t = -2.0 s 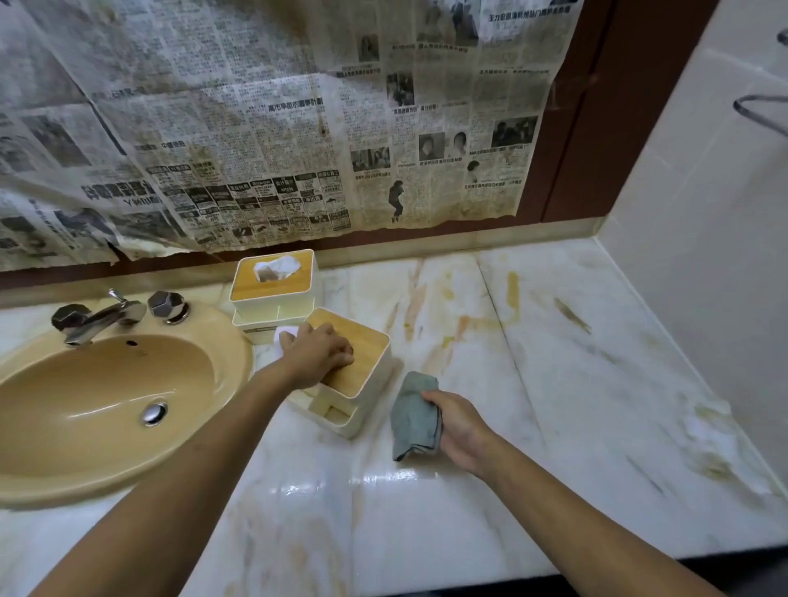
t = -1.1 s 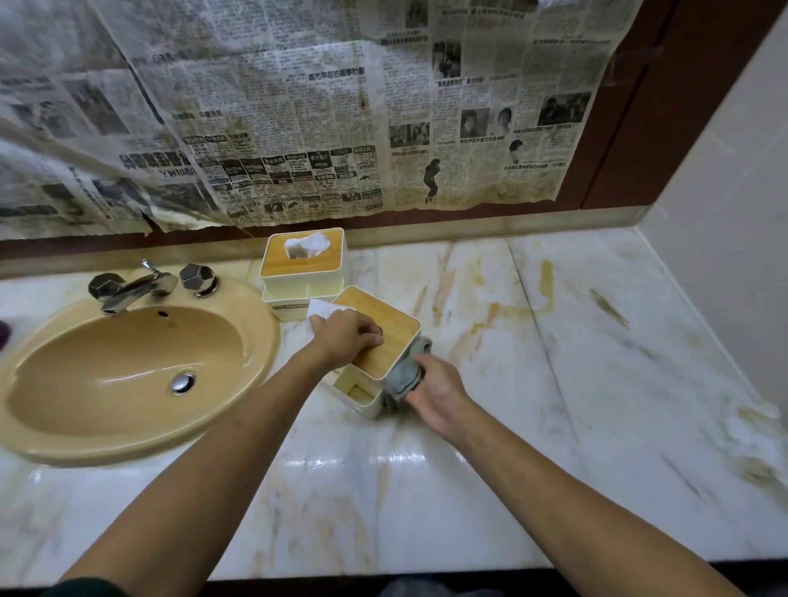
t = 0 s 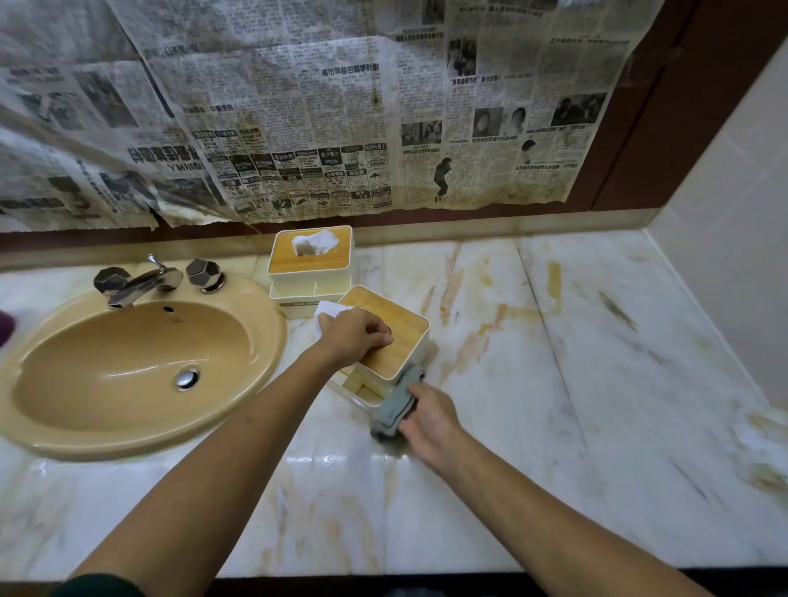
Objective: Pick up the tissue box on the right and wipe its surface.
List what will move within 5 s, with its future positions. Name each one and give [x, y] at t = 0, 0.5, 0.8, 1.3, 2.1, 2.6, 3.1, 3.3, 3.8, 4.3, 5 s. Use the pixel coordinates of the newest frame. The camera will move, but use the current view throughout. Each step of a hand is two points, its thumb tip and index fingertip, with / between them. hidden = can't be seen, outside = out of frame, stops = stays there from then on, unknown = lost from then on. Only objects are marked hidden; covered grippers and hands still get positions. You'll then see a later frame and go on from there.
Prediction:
white tissue box with wooden lid: [377, 346] [376, 348] [376, 349] [375, 357] [369, 352] [373, 354] [372, 357] [374, 356] [380, 364] [380, 370] [375, 355]
gray-green cleaning cloth: [395, 405] [426, 356] [463, 359] [441, 359] [417, 395] [420, 349] [421, 359] [399, 398] [435, 354] [445, 368] [406, 409]
left hand: [390, 330]/[387, 336] [391, 329]/[388, 336] [387, 331]/[387, 341] [373, 328]/[375, 349] [374, 333]/[376, 339] [379, 337]/[381, 344] [381, 341]/[381, 351] [380, 341]/[379, 351] [382, 349]/[379, 363] [390, 346]/[393, 351] [378, 354]/[377, 366]
right hand: [408, 387]/[397, 381] [439, 349]/[425, 342] [484, 354]/[470, 350] [452, 346]/[437, 341] [430, 380]/[416, 369] [431, 337]/[420, 328] [423, 341]/[424, 338] [401, 380]/[400, 381] [447, 335]/[440, 333] [461, 353]/[452, 355] [426, 388]/[410, 385]

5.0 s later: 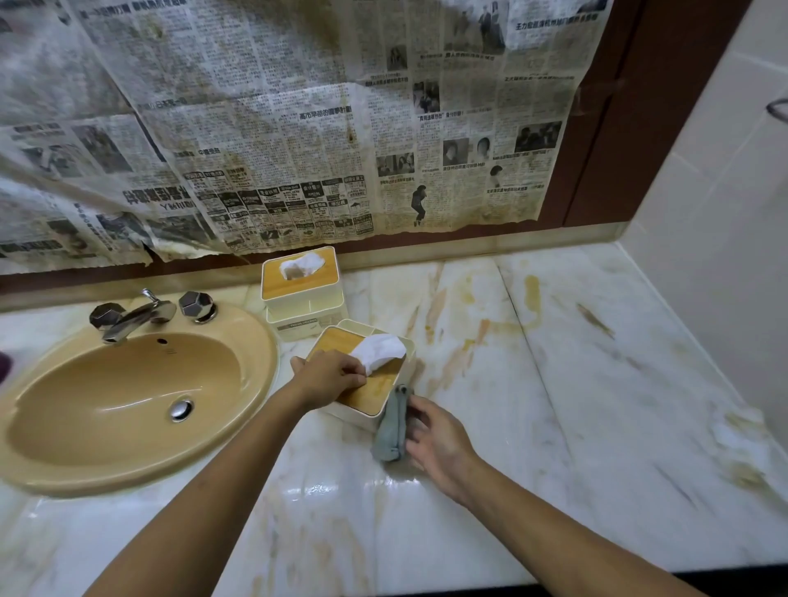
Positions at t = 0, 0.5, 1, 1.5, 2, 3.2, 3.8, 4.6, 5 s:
white tissue box with wooden lid: [359, 374] [359, 378] [359, 378] [360, 378] [370, 386] [342, 402] [331, 398] [339, 392] [342, 392]
gray-green cleaning cloth: [392, 426] [414, 380] [413, 375] [416, 369] [433, 383] [417, 421] [405, 441] [402, 387] [397, 414]
left hand: [363, 373]/[362, 385] [363, 376]/[363, 389] [363, 375]/[362, 387] [362, 375]/[362, 388] [372, 382]/[356, 382] [374, 368]/[372, 374] [321, 377]/[316, 388] [339, 369]/[333, 379] [344, 370]/[334, 380]
right hand: [409, 404]/[394, 402] [416, 364]/[416, 366] [416, 354]/[416, 359] [416, 347]/[416, 350] [443, 366]/[434, 367] [423, 396]/[414, 400] [415, 419]/[406, 424] [396, 372]/[400, 363] [396, 390]/[395, 390]

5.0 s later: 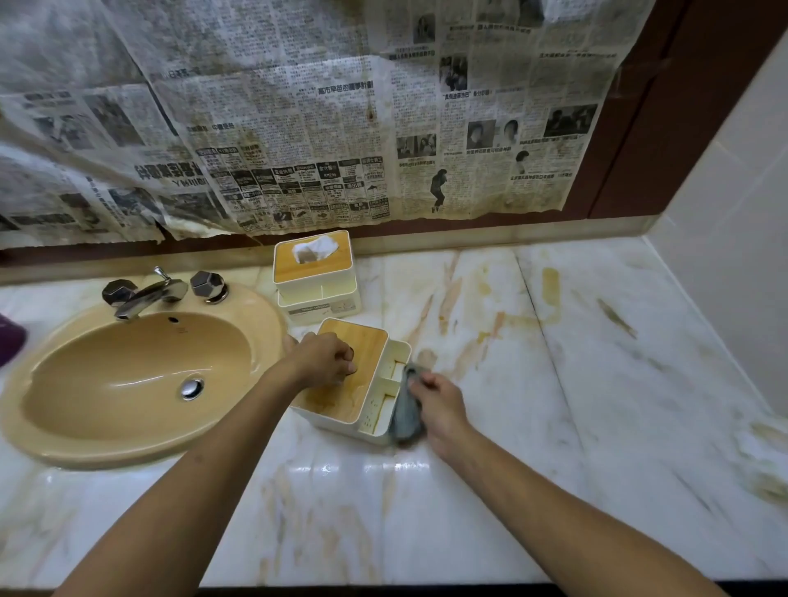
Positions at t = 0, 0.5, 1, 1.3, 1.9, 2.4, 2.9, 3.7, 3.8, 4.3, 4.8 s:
white tissue box with wooden lid: [352, 380] [353, 380] [368, 360] [384, 353] [388, 342] stops
gray-green cleaning cloth: [408, 405] [403, 423] [424, 413] [445, 430] [445, 442] [427, 426] [409, 469] [409, 452] [410, 451] [402, 413] [367, 355]
left hand: [355, 358]/[344, 368] [356, 357]/[347, 367] [391, 360]/[369, 338] [387, 358]/[389, 329] [395, 354]/[398, 331] [404, 422]/[395, 410] [382, 440]/[379, 433] [386, 439]/[377, 416] [389, 444]/[379, 426] [364, 409]/[363, 395] [336, 335]/[341, 315]
right hand: [407, 381]/[406, 380] [405, 393]/[404, 394] [437, 392]/[429, 392] [464, 410]/[455, 412] [442, 394]/[439, 414] [443, 396]/[442, 390] [441, 443]/[442, 441] [432, 452]/[436, 421] [428, 452]/[438, 427] [420, 415]/[422, 395] [382, 349]/[366, 331]

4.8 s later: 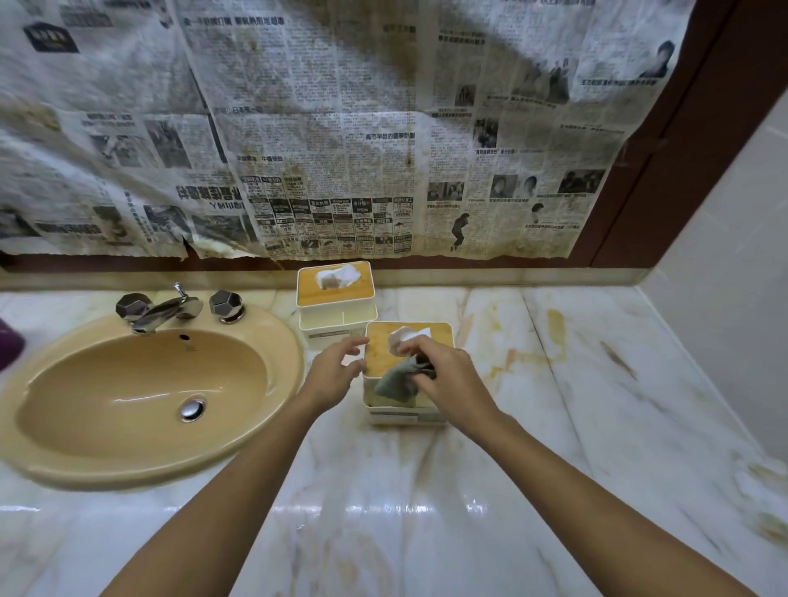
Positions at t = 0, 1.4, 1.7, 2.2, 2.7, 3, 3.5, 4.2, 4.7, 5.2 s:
gray-green cleaning cloth: [401, 379] [379, 401] [375, 404] [381, 407] [428, 375] [445, 383] [433, 393] [430, 394] [436, 401] [454, 375]
left hand: [363, 360]/[368, 340] [370, 372]/[369, 347] [371, 373]/[370, 347] [371, 374]/[370, 347] [368, 370]/[370, 346] [385, 370]/[355, 341] [405, 390]/[380, 357] [400, 382]/[370, 352] stops
right hand: [415, 374]/[402, 356] [393, 398]/[375, 397] [385, 408]/[383, 406] [388, 410]/[386, 401] [451, 364]/[448, 361] [458, 373]/[451, 361] [445, 393]/[441, 391] [435, 398]/[438, 400] [445, 408]/[440, 402] [469, 359]/[473, 351]

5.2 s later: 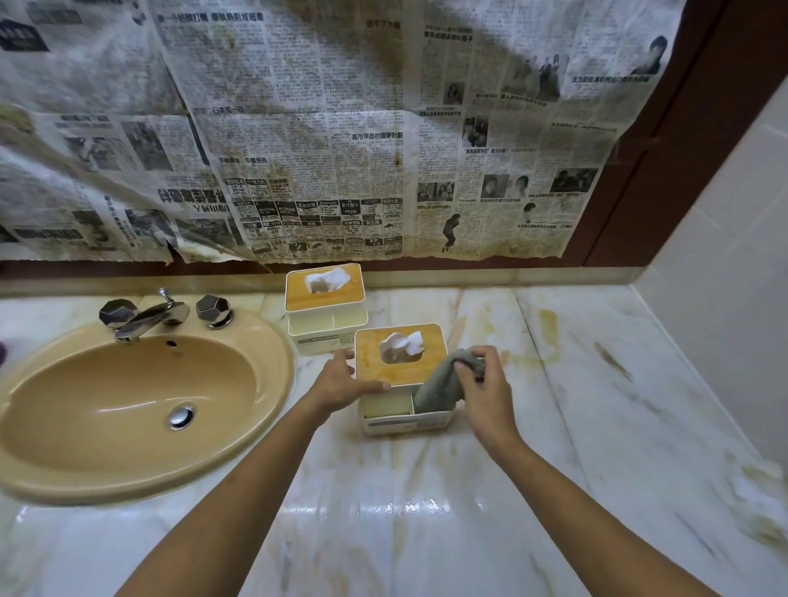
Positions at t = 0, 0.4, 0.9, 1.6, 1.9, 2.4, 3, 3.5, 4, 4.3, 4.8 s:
gray-green cleaning cloth: [446, 382] [453, 347] [441, 363] [439, 347] [438, 338] [433, 326] [452, 384] [446, 344] [427, 354] [425, 344] [424, 339]
left hand: [391, 386]/[359, 356] [386, 385]/[360, 351] [404, 386]/[376, 348] [397, 388]/[380, 345] [398, 387]/[376, 343] [395, 387]/[373, 342] [365, 361]/[366, 345] [358, 362]/[370, 343] stops
right hand: [461, 365]/[465, 356] [455, 362]/[452, 345] [448, 400]/[434, 370] [448, 371]/[431, 353] [442, 360]/[426, 343] [442, 334]/[425, 324] [461, 381]/[456, 390] [456, 362]/[439, 344] [438, 382]/[420, 363] [436, 368]/[420, 354] [429, 359]/[415, 344]

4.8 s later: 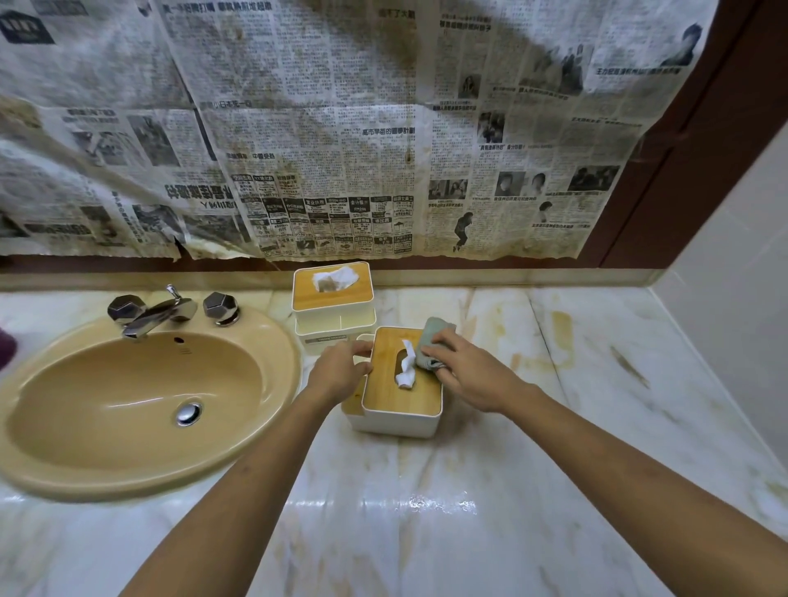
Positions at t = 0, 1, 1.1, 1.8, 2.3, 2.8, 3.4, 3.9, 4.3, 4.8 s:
white tissue box with wooden lid: [399, 379] [400, 390] [400, 390] [397, 388] [398, 388] [395, 389] [396, 390] [402, 395] stops
gray-green cleaning cloth: [433, 342] [453, 359] [453, 359] [478, 359] [440, 376] [441, 387] [441, 371] [450, 368] [451, 413] [415, 368]
left hand: [368, 364]/[381, 348] [380, 435]/[377, 349] [377, 430]/[378, 347] [359, 375]/[362, 343] [357, 377]/[359, 344] [358, 374]/[360, 342] [358, 376]/[356, 352] [364, 425]/[360, 346] [355, 364]/[367, 345] [353, 367]/[364, 345]
right hand: [438, 364]/[425, 348] [463, 358]/[463, 369] [464, 358]/[462, 367] [496, 342]/[476, 342] [456, 406]/[438, 378] [456, 420]/[437, 395] [452, 396]/[437, 372] [460, 370]/[445, 377] [452, 452]/[436, 417] [423, 363]/[411, 357]

